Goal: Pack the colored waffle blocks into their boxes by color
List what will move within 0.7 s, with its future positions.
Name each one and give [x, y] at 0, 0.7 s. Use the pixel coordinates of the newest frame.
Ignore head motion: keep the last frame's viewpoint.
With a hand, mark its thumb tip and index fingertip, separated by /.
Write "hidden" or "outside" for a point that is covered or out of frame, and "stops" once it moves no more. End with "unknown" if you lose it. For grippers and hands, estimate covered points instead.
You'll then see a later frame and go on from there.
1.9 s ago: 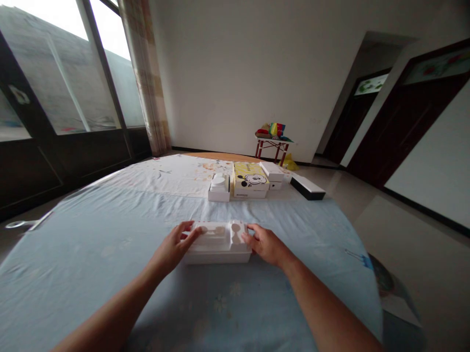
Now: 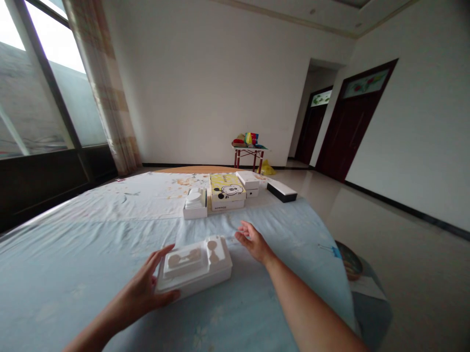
white box with molded plastic insert: [195, 268] [211, 235]
left hand: [177, 287]/[175, 248] [200, 252]/[192, 225]
right hand: [237, 234]/[241, 222] [260, 217]/[257, 218]

